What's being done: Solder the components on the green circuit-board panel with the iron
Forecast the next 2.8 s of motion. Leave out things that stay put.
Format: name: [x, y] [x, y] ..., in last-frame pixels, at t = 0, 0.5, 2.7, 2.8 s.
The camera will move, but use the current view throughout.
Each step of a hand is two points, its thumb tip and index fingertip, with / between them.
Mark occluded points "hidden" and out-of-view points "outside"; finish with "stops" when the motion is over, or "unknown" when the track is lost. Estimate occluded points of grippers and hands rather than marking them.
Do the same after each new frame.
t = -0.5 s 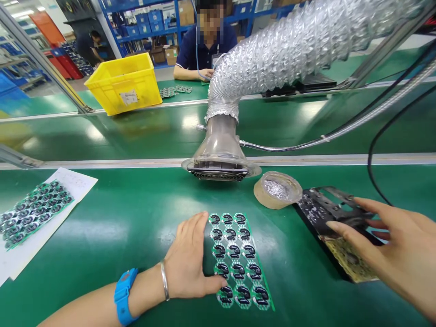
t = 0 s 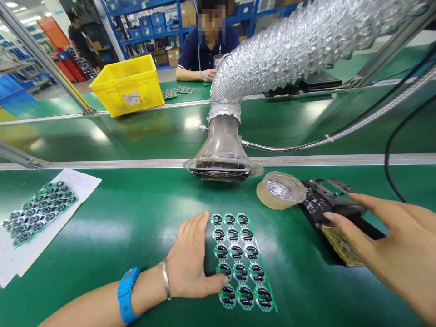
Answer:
stack of green circuit-board panels: [40, 212] [40, 212] outside outside
left hand: [223, 281]/[212, 214] [221, 275]/[211, 214] [21, 217]/[10, 214] [24, 219]/[11, 216]

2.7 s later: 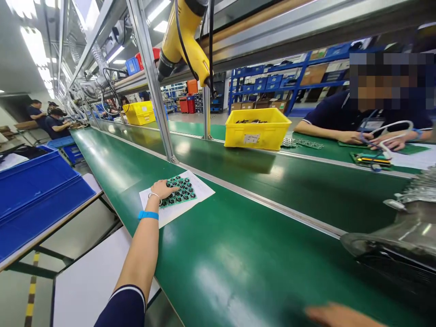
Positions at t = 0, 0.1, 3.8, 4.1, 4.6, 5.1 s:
stack of green circuit-board panels: [176, 191] [175, 190] [181, 178] [174, 180] [161, 186] [157, 190]
printed paper forms: [178, 198] [178, 198] [214, 200] [221, 208] [199, 225] [171, 246]
left hand: [176, 184]/[170, 179] [175, 185]/[168, 179] [164, 178]/[169, 181] [163, 178]/[166, 183] [162, 179]/[166, 184] [162, 182]/[167, 186]

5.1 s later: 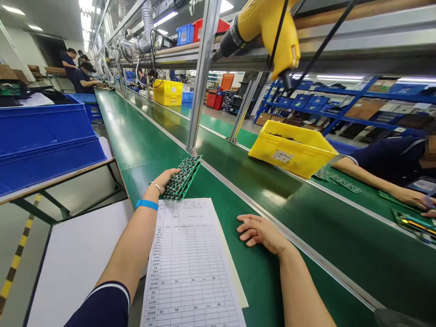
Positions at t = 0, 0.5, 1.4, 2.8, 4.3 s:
printed paper forms: [191, 265] [191, 265] [191, 265] [191, 265] [194, 254]
right hand: [244, 219]/[239, 218] [235, 221]/[234, 223] [236, 221]/[233, 222] [235, 223]/[235, 223] [213, 241]/[218, 207]

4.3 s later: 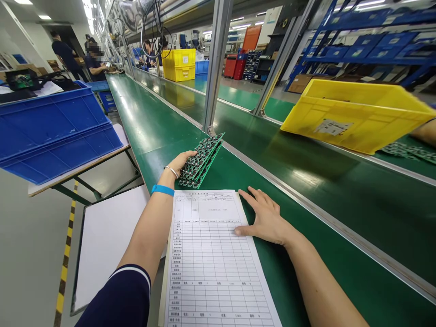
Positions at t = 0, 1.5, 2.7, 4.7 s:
stack of green circuit-board panels: [201, 161] [201, 161] [209, 168] [209, 165]
printed paper forms: [215, 259] [228, 260] [225, 220] [223, 216]
left hand: [198, 152]/[200, 158] [199, 152]/[201, 157] [210, 152]/[208, 157] [210, 151]/[206, 157]
right hand: [235, 229]/[240, 192] [244, 209]/[254, 179] [269, 190]/[284, 179] [270, 195]/[286, 183]

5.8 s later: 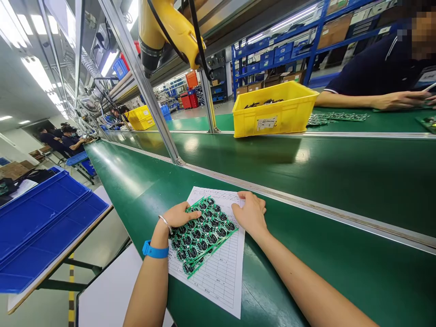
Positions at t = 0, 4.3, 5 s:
stack of green circuit-board panels: [202, 234] [209, 228] [209, 228]
printed paper forms: [210, 249] [220, 238] [220, 238]

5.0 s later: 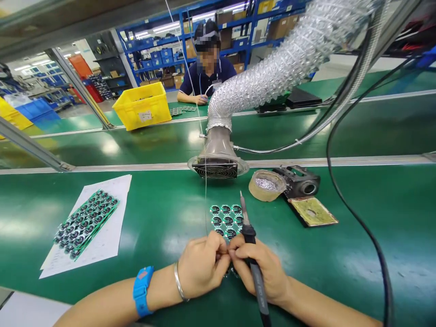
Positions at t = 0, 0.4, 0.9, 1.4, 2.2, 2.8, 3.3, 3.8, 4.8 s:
single green circuit-board panel: [228, 232] [230, 235] [233, 236] [230, 244] stops
soldering iron: [253, 259] [262, 237] [261, 222] [253, 230] [280, 212] [274, 200] [272, 205] [266, 208] [265, 209]
thin solder wire: [206, 186] [158, 196] [165, 184] [169, 183] stops
left hand: [226, 256]/[224, 255] [216, 236]/[216, 239] [205, 221]/[207, 225] [200, 223]/[201, 228] [197, 219]/[196, 225] [197, 219]/[196, 224] [198, 218]/[194, 224] stops
right hand: [237, 256]/[237, 258] [242, 236]/[247, 231] [243, 216]/[247, 208] [236, 228]/[235, 213] [272, 207]/[262, 198] [252, 201]/[250, 197] [250, 206]/[247, 204] [241, 210]/[240, 208] [242, 212]/[238, 209]

